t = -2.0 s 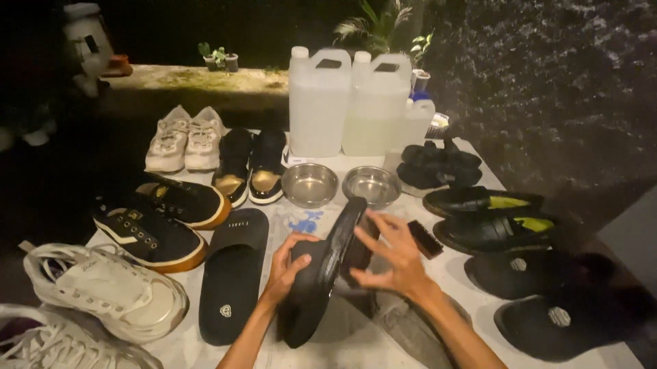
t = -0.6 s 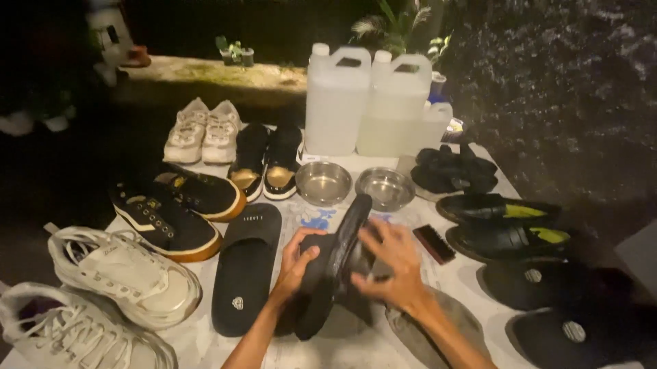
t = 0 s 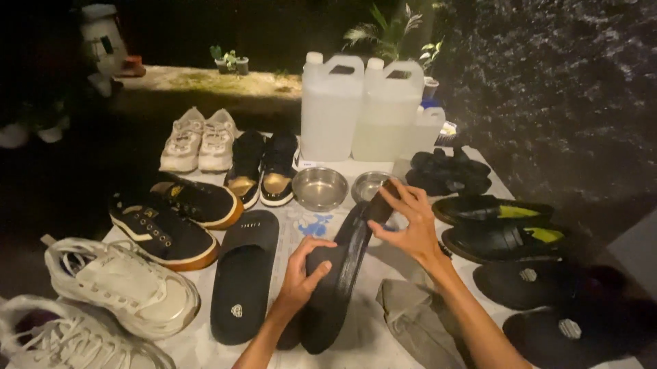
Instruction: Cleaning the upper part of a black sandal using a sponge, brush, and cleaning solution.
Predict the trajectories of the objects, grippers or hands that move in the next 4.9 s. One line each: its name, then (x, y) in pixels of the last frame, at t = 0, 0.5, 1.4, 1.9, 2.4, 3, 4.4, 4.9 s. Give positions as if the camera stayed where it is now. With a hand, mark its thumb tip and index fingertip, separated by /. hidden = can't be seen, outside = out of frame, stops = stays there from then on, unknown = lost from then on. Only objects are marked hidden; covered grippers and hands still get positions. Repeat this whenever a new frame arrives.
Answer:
black slide sandal: (335, 279) (341, 279) (346, 278) (349, 280) (351, 280) (348, 279) (342, 278) (332, 273)
large dark-backed scrub brush: (382, 205) (387, 205) (396, 199) (395, 204) (393, 198) (391, 206) (401, 202) (391, 205)
left hand: (330, 260)/(335, 248) (336, 269)/(342, 256) (337, 278)/(343, 266) (339, 278)/(345, 265) (340, 281)/(346, 266) (339, 277)/(343, 264) (327, 276)/(334, 261) (316, 269)/(322, 255)
right hand: (371, 222)/(379, 190) (385, 224)/(374, 191) (397, 215)/(379, 192) (399, 219)/(379, 194) (393, 211)/(379, 188) (390, 227)/(375, 193) (401, 213)/(392, 185) (381, 223)/(394, 185)

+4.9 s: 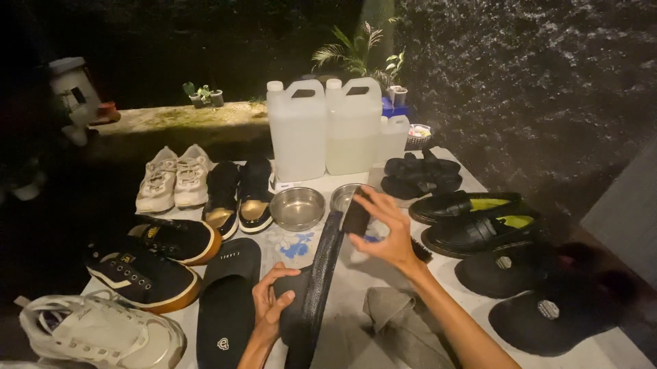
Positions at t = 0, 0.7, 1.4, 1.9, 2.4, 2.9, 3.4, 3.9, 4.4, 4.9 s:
black slide sandal: (310, 291) (311, 291) (317, 288) (321, 295) (324, 293) (326, 298) (320, 298) (309, 295) stops
large dark-backed scrub brush: (357, 215) (353, 234) (370, 212) (367, 209) (358, 207) (359, 212) (366, 212) (340, 251) (328, 269) (316, 306)
left hand: (294, 290)/(299, 274) (293, 289)/(298, 273) (297, 290)/(305, 275) (305, 298)/(311, 285) (309, 297)/(315, 284) (310, 296)/(317, 284) (306, 293)/(313, 279) (297, 277)/(300, 265) (301, 270)/(301, 260) (303, 274)/(306, 262)
right hand: (351, 234)/(356, 196) (343, 259)/(346, 221) (363, 215)/(357, 197) (366, 217)/(356, 200) (351, 211)/(344, 202) (361, 221)/(345, 207) (372, 224)/(358, 200) (331, 275)/(337, 233) (320, 292)/(321, 251) (315, 342)/(299, 293)

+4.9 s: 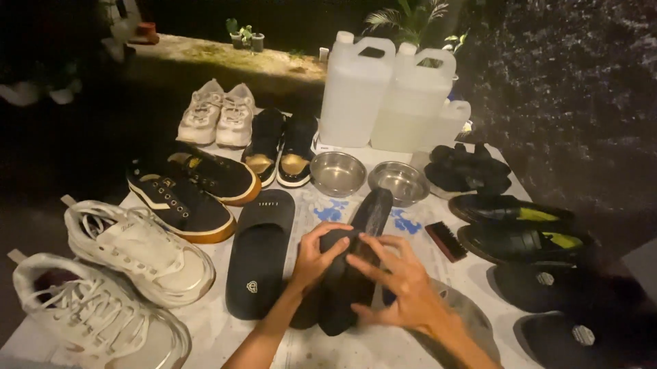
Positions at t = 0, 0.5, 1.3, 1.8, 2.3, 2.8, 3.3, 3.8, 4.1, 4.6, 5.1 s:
large dark-backed scrub brush: (362, 275) (377, 264) (379, 282) (369, 259) (353, 292) (361, 308) (373, 299) (368, 326) (364, 326) (382, 286) (370, 307)
right hand: (351, 308)/(351, 258) (363, 283)/(368, 241) (360, 318)/(354, 267) (359, 283)/(358, 240) (338, 331)/(340, 282) (348, 342)/(352, 296) (359, 329)/(369, 283) (356, 353)/(362, 328) (353, 360)/(365, 322) (368, 309)/(381, 260) (359, 338)/(373, 282)

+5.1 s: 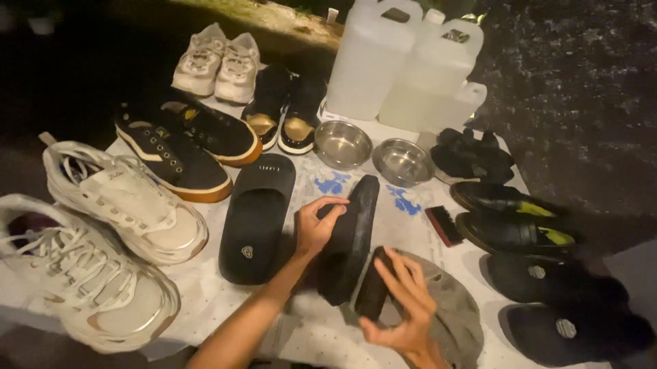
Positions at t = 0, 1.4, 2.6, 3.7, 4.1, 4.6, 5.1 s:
large dark-backed scrub brush: (372, 286) (373, 308) (402, 302) (381, 293) (394, 301) (378, 309) (364, 314)
left hand: (341, 206)/(349, 204) (356, 212)/(360, 211) (352, 212)/(357, 208) (342, 203)/(348, 202) (340, 203)/(347, 203) (335, 199)/(342, 198) (334, 201)/(340, 203)
right hand: (358, 315)/(378, 262) (350, 329)/(374, 294) (374, 324)/(407, 299) (360, 314)/(394, 290) (374, 309)/(401, 310) (364, 313)/(380, 323) (371, 317)/(350, 327)

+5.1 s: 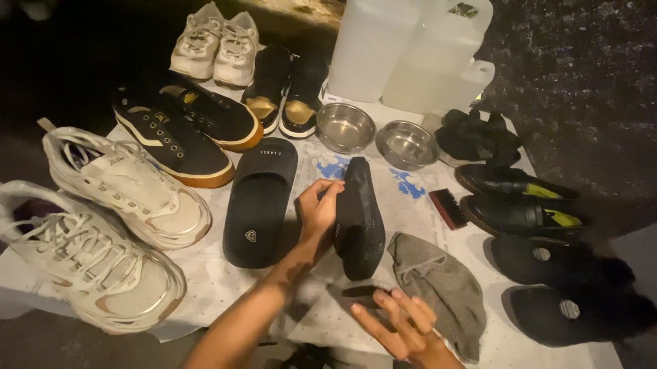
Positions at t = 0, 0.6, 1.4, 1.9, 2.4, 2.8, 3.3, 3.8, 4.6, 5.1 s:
black slide sandal: (359, 219) (376, 216) (393, 203) (403, 201) (404, 198) (424, 205) (403, 205) (400, 198) (409, 192) (399, 191)
large dark-backed scrub brush: (368, 295) (425, 252) (451, 211) (459, 222) (461, 214) (516, 170) (469, 219) (459, 216) (507, 167) (481, 184)
left hand: (337, 185)/(343, 187) (358, 177)/(370, 178) (401, 197)/(398, 172) (412, 191)/(407, 163) (411, 191)/(408, 161) (420, 196)/(412, 167) (408, 195)/(407, 168) (404, 191)/(396, 156) (397, 187)/(388, 155) (392, 189)/(382, 159)
right hand: (375, 299)/(354, 308) (396, 287)/(438, 244) (447, 255)/(440, 184) (464, 267)/(439, 193) (467, 260)/(441, 189) (511, 214)/(491, 146) (471, 268)/(439, 201) (441, 264)/(442, 206) (477, 220)/(495, 150) (449, 236)/(482, 169)

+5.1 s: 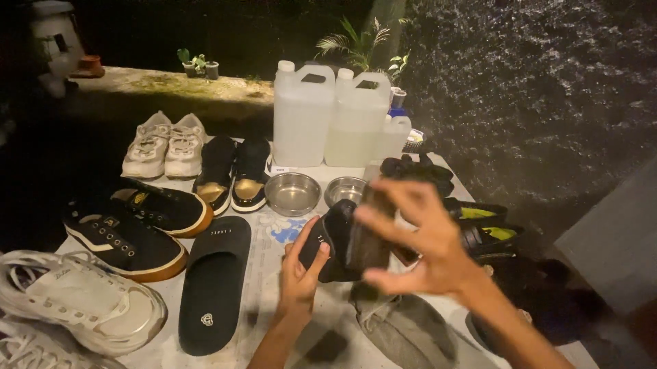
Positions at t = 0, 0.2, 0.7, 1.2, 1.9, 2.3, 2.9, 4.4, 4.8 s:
black slide sandal: (334, 243) (338, 246) (316, 254) (312, 257) (314, 273) (318, 280) (314, 277) (309, 288) (315, 287)
large dark-backed scrub brush: (371, 228) (384, 200) (389, 231) (368, 231) (353, 290) (366, 283) (338, 334) (334, 310) (346, 289)
left hand: (325, 243)/(315, 218) (325, 247)/(314, 221) (302, 254)/(293, 228) (298, 258)/(293, 228) (311, 272)/(314, 242) (315, 277)/(320, 246) (312, 262)/(296, 233) (303, 264)/(308, 253) (307, 272)/(312, 258)
right hand: (363, 276)/(363, 217) (368, 230)/(375, 183) (374, 261)/(392, 212) (355, 273)/(360, 223) (342, 339)/(334, 283) (375, 341)/(350, 270) outside/(323, 329) (324, 354)/(314, 303) (337, 323)/(328, 277)

